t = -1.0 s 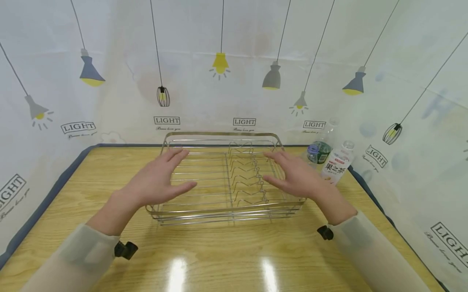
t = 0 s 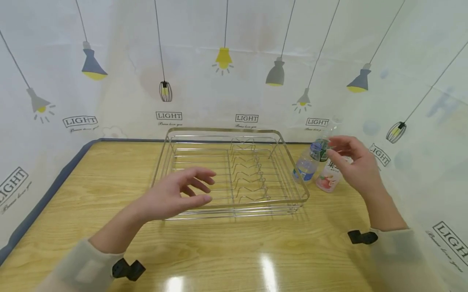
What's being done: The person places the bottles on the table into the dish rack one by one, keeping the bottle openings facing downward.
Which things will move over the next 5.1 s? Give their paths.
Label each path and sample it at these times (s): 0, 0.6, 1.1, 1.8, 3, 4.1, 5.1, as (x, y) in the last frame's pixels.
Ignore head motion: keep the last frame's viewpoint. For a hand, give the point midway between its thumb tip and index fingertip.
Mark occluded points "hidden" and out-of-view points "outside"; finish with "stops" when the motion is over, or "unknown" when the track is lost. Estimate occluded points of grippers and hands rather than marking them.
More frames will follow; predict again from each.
pink and white peach tea bottle: (333, 168) (333, 168) (337, 165) (338, 166) (329, 155) (263, 156) (247, 171)
left hand: (215, 186) (224, 197) (227, 202) (227, 202) (224, 192) (234, 174) (233, 157)
right hand: (324, 146) (350, 150) (338, 158) (338, 158) (328, 142) (264, 146) (241, 160)

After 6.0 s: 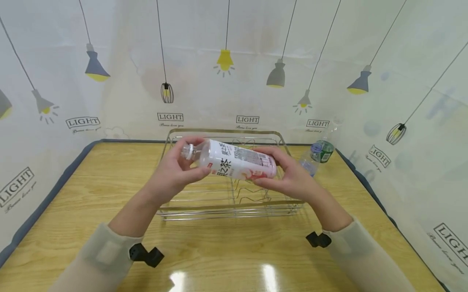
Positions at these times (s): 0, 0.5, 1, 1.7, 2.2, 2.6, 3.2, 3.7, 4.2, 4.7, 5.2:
pink and white peach tea bottle: (232, 160) (233, 160) (232, 167) (230, 164) (228, 146) (230, 148) (233, 150) (235, 152) (236, 148) (233, 133) (229, 123)
left hand: (210, 156) (209, 158) (220, 169) (223, 167) (219, 151) (224, 150) (228, 153) (228, 155) (213, 158) (180, 167) (159, 175)
right hand: (254, 165) (259, 164) (259, 165) (259, 157) (259, 154) (248, 152) (241, 148) (240, 149) (242, 145) (240, 132) (236, 122)

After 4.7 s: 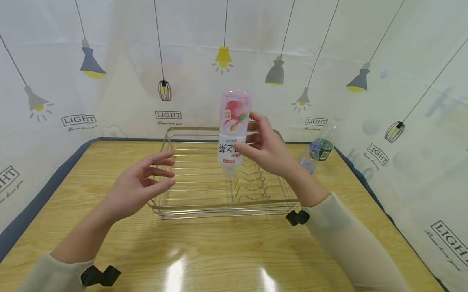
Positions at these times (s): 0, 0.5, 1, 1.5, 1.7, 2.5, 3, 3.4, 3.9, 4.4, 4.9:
pink and white peach tea bottle: (233, 131) (228, 121) (216, 107) (199, 105) (193, 105) (187, 117) (182, 132) (181, 134) stops
left hand: (179, 166) (157, 174) (163, 187) (167, 188) stops
right hand: (239, 130) (235, 120) (224, 109) (208, 106) (202, 106) (195, 117) (191, 130) (189, 133) (188, 137) stops

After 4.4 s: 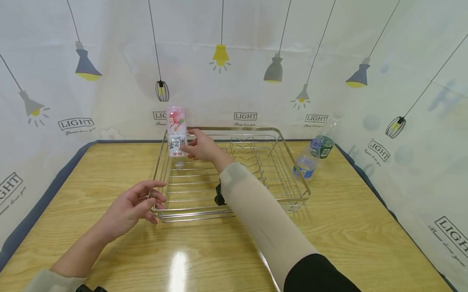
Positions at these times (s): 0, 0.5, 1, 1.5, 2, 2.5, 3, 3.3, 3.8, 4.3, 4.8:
right hand: (187, 140) (187, 139) (187, 139) (192, 135) (195, 118) (219, 113) (259, 128) (291, 131) (322, 144) (316, 150) (313, 152)

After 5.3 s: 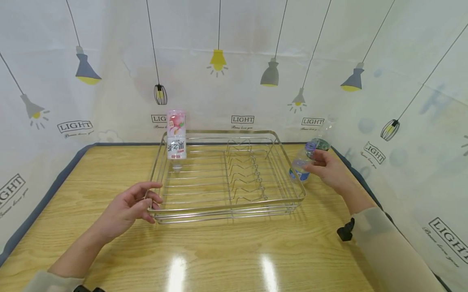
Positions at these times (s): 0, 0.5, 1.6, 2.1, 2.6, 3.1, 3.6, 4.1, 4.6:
small clear bottle with blue label: (302, 163) (301, 162) (311, 148) (310, 143) (296, 143) (282, 146) (268, 151) (257, 157) (246, 164)
left hand: (163, 191) (162, 190) (158, 190) (155, 192) (153, 194) (152, 192) (170, 175) (208, 164) (227, 162)
right hand: (305, 157) (302, 158) (311, 146) (311, 140) (296, 140) (278, 142) (263, 148) (253, 155) (243, 165)

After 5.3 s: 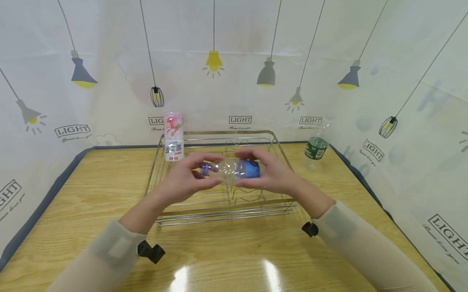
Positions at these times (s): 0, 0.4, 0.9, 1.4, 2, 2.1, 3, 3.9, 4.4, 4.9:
small clear bottle with blue label: (234, 170) (224, 166) (225, 165) (225, 164) (222, 162) (222, 159) (226, 157) (227, 158) (232, 155) (227, 137)
left hand: (224, 169) (211, 165) (211, 166) (223, 166) (222, 162) (220, 160) (221, 157) (218, 159) (182, 168) (154, 180)
right hand: (237, 169) (249, 163) (249, 161) (246, 156) (246, 154) (246, 152) (234, 150) (232, 152) (237, 149) (234, 132)

